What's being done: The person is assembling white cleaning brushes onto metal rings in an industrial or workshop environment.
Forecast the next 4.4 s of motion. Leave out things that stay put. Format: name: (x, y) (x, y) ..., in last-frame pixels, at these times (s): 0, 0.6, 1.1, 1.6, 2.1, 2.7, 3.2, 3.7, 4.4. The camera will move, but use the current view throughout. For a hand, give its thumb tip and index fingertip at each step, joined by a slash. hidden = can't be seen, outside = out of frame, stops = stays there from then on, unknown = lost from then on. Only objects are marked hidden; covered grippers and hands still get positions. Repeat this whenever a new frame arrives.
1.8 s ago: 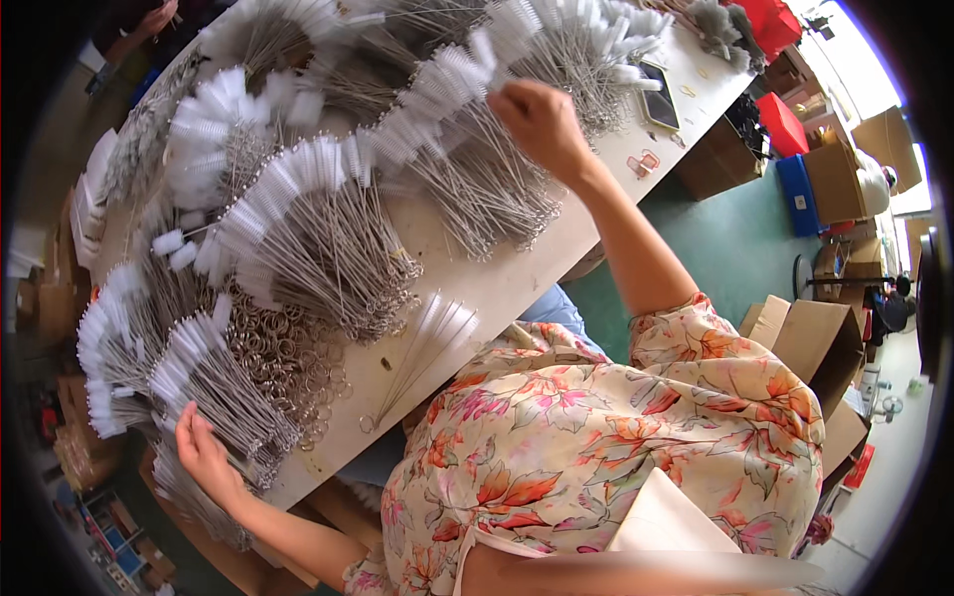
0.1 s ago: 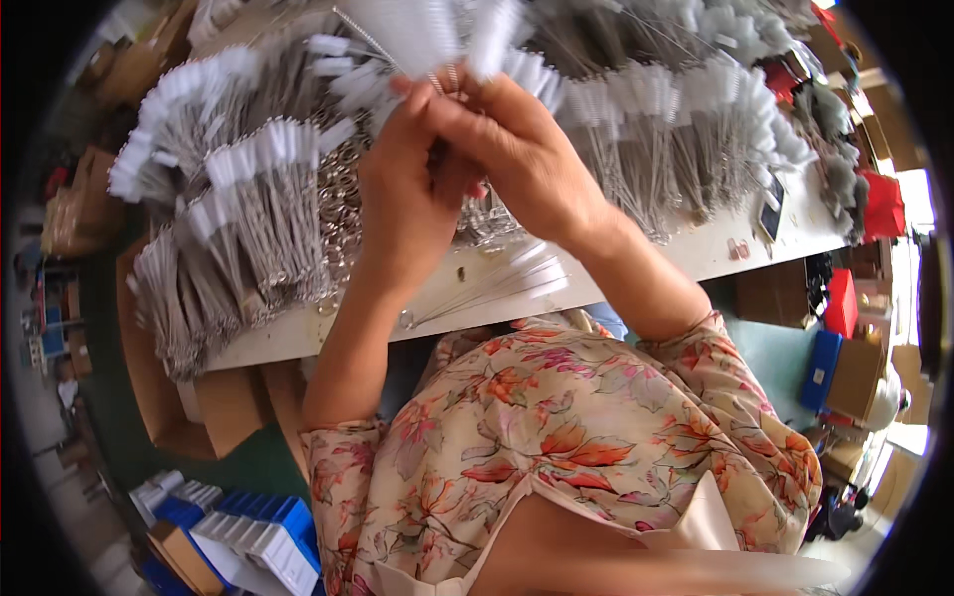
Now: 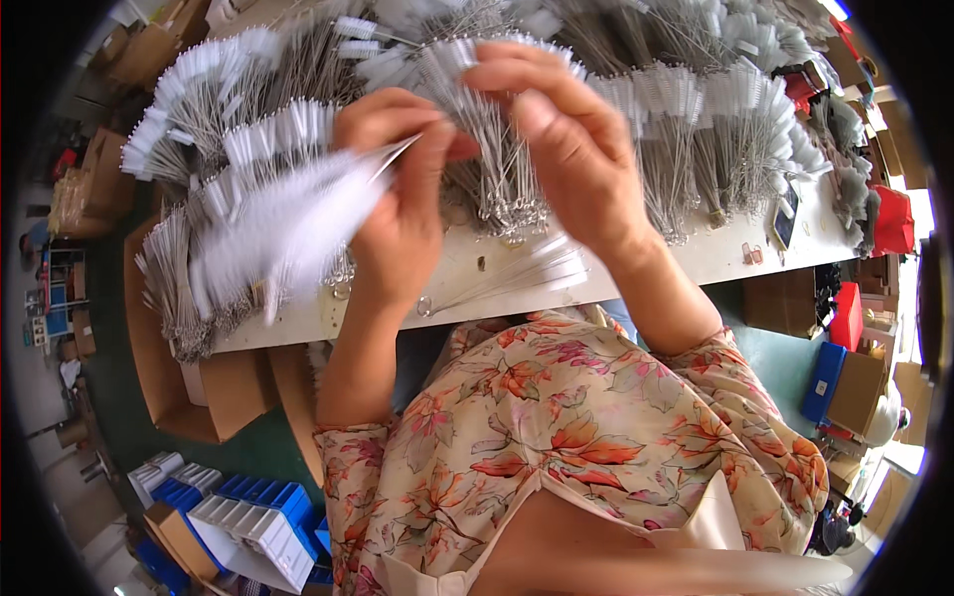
white brush set on metal ring: (514, 279) (514, 279) (492, 282) (473, 285) (410, 269) (425, 239) (413, 247) (366, 258) (304, 341)
bunch of white wire brushes: (313, 212) (401, 222) (494, 296) (577, 281) (431, 290) (414, 214) hidden hidden hidden
left hand: (448, 132)/(432, 112) (476, 267)/(303, 46) (500, 317)/(482, 290) (416, 305)/(411, 309) (380, 278)/(394, 255) (382, 244)/(370, 192) (336, 219)/(344, 164) (315, 280)/(322, 254) (221, 368)/(237, 348)
right hand: (531, 111)/(480, 77) (434, 228)/(427, 244) (501, 285)/(503, 299) (512, 303)/(503, 299) (436, 286)/(432, 291) (430, 207)/(415, 224) (403, 237)/(399, 222) (356, 266)/(355, 258) (292, 361)/(283, 346)

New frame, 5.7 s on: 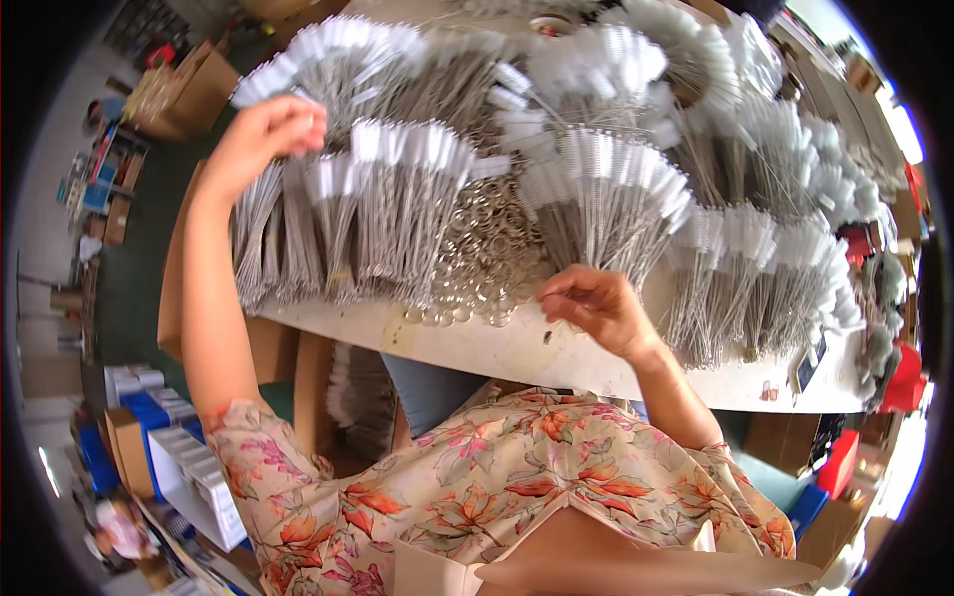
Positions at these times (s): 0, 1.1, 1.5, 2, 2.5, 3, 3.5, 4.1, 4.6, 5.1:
white brush set on metal ring: hidden hidden hidden hidden (330, 11) (345, 114) (310, 234) (496, 204) (497, 337) (504, 316)
left hand: (308, 118)/(322, 117) (325, 73)/(323, 85) (351, 75)/(356, 71) (429, 83)/(423, 87) (384, 34)/(376, 28) (369, 161)/(376, 153) (316, 267)/(340, 254) (486, 230)/(503, 206) (543, 254)/(548, 247) (546, 394)/(560, 234)
right hand: (550, 305)/(542, 297) (612, 95)/(607, 86) (541, 114)/(548, 109) (717, 81)/(712, 82) (685, 147)/(691, 147) (686, 143)/(691, 139) (752, 142)/(756, 138) (758, 81)/(727, 88) (606, 211)/(580, 210) (525, 312)/(510, 306)

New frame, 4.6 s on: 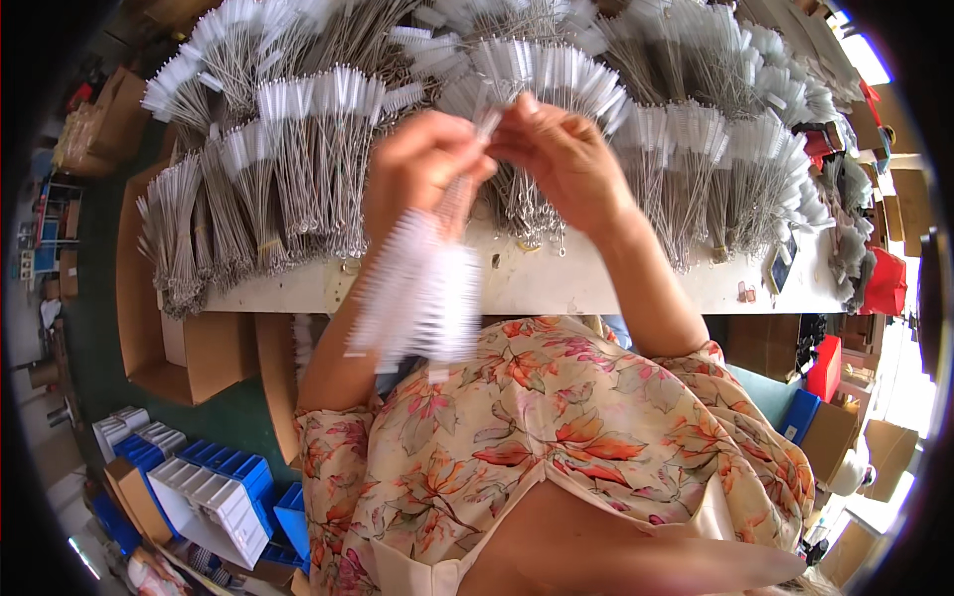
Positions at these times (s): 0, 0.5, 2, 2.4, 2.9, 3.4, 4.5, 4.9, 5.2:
white brush set on metal ring: (432, 261) (439, 234) (462, 273) (508, 269) (565, 226) (439, 232) (499, 239) (500, 255) (503, 272)
metal ring: hidden hidden (437, 240) (441, 249) (437, 262) (433, 236) (429, 227) hidden hidden
left hand: (465, 156)/(468, 145) (499, 310)/(480, 129) (424, 229)/(431, 212) (429, 242)/(437, 224) (428, 261)/(444, 230) (428, 238)/(410, 202) (417, 234)/(429, 202) (416, 235)/(421, 203) (329, 130)/(309, 136)
right hand: (530, 100)/(501, 106) (458, 226)/(442, 224) (459, 282)/(453, 271) (459, 291)/(455, 278) (469, 276)/(460, 267) (456, 233)/(442, 233) (452, 224)/(444, 215) (453, 242)/(444, 238) (443, 286)/(425, 281)

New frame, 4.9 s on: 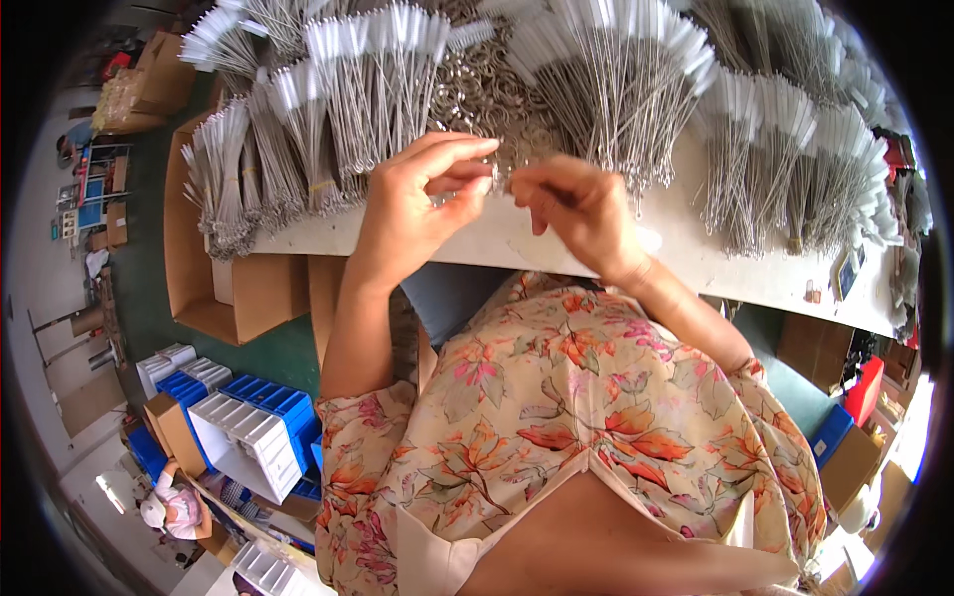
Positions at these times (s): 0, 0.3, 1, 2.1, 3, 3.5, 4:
white brush set on metal ring: (574, 212) (575, 230) stops
bunch of white wire brushes: hidden hidden (806, 63) (880, 169) (863, 164) (872, 203) (835, 83)
left hand: (484, 181)/(491, 147) (388, 66)/(366, 72) (233, 77)/(234, 90) (238, 158)/(235, 165) (276, 99)/(293, 90) (329, 98)/(358, 96) (648, 95)/(666, 65)
right hand: (524, 193)/(515, 187) (509, 239)/(490, 231) (800, 62)/(779, 48) (874, 177)/(874, 182) (853, 175)/(858, 178) (858, 194)/(855, 198) (832, 91)/(811, 70)

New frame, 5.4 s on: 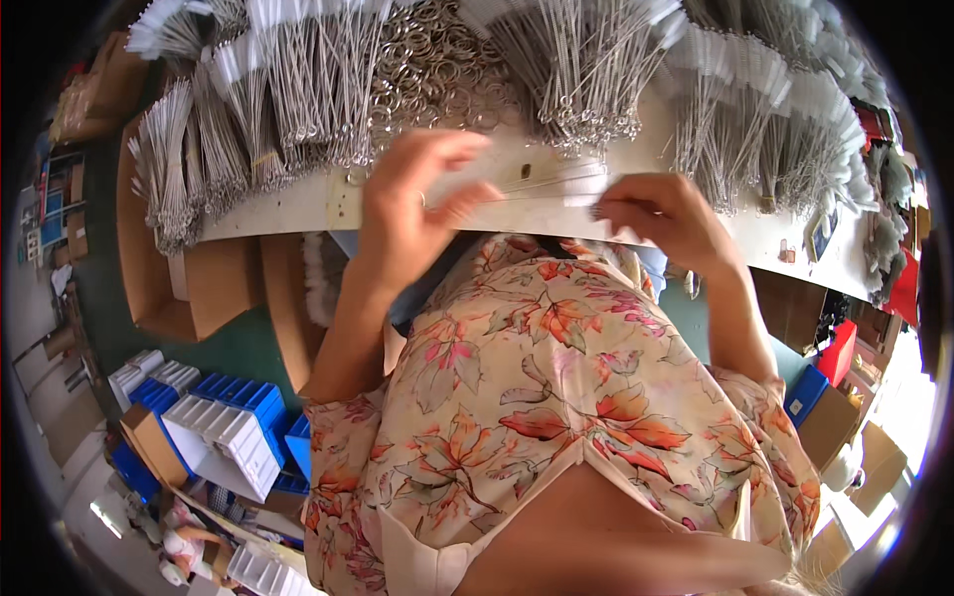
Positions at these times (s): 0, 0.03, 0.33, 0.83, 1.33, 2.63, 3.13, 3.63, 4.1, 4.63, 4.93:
white brush set on metal ring: (537, 183) (537, 183) (512, 189) (461, 164) (502, 152) (417, 170) (258, 286) (334, 290) hidden hidden hidden
bunch of white wire brushes: (656, 216) (698, 216) (655, 218) (497, 187) (546, 108) hidden hidden hidden hidden hidden hidden
left hand: (485, 179)/(469, 155) (457, 167)/(440, 149) (417, 201)/(404, 209) (441, 155)/(467, 134) (480, 145)/(482, 81) (334, 156)/(368, 117) (182, 265)/(205, 243) (356, 284)/(353, 283) (273, 229)/(288, 217) (227, 4)/(216, 11) outside
right hand: (614, 204)/(608, 211) (631, 208)/(626, 209) (576, 220)/(572, 213) (509, 189)/(499, 187) (557, 117)/(526, 125) (423, 163)/(408, 151) (340, 221)/(329, 210) (448, 219)/(446, 221) (466, 198)/(459, 197) (735, 44)/(727, 43) outside

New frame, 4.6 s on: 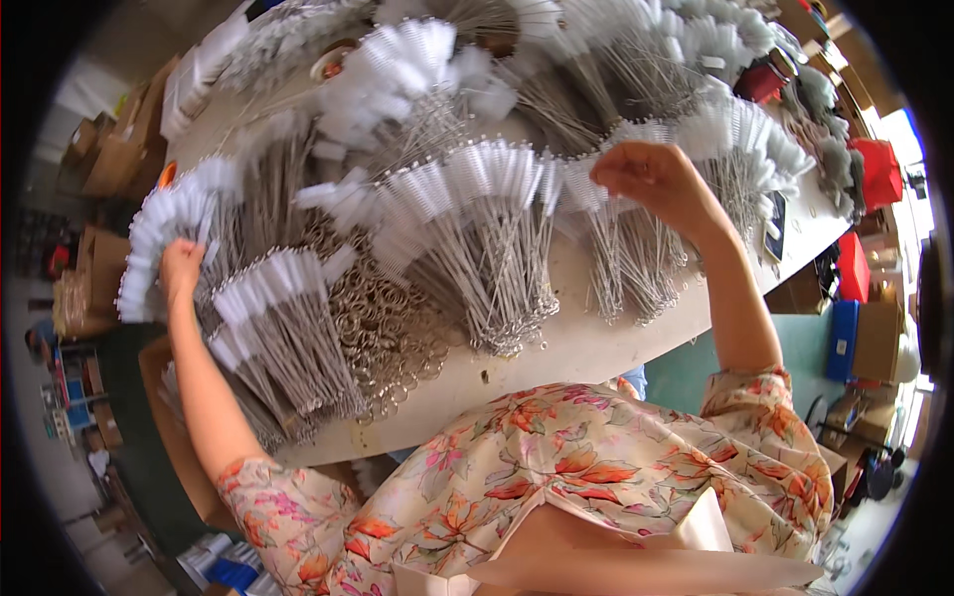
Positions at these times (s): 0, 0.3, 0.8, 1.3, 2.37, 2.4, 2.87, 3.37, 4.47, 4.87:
bunch of white wire brushes: hidden (148, 170) (243, 167) (137, 222) (230, 452) (232, 447) (231, 455) (229, 445) (468, 393) (452, 399)
left hand: (198, 246)/(191, 253) (167, 197)/(171, 195) (256, 197)/(255, 202) (163, 233)/(168, 234) (250, 464)/(256, 437) (253, 461)/(260, 433) (256, 469)/(269, 446) (262, 463)/(273, 440) (458, 330)/(446, 317) (489, 456)/(417, 351)
right hand: (605, 177)/(599, 176) (544, 93)/(547, 88) (539, 77)/(535, 81) (493, 21)/(504, 26) (360, 156)/(366, 142) (358, 171)/(363, 154) (349, 35)/(358, 27) (609, 3)/(615, 1) (454, 244)/(426, 258) (449, 401)/(448, 398)

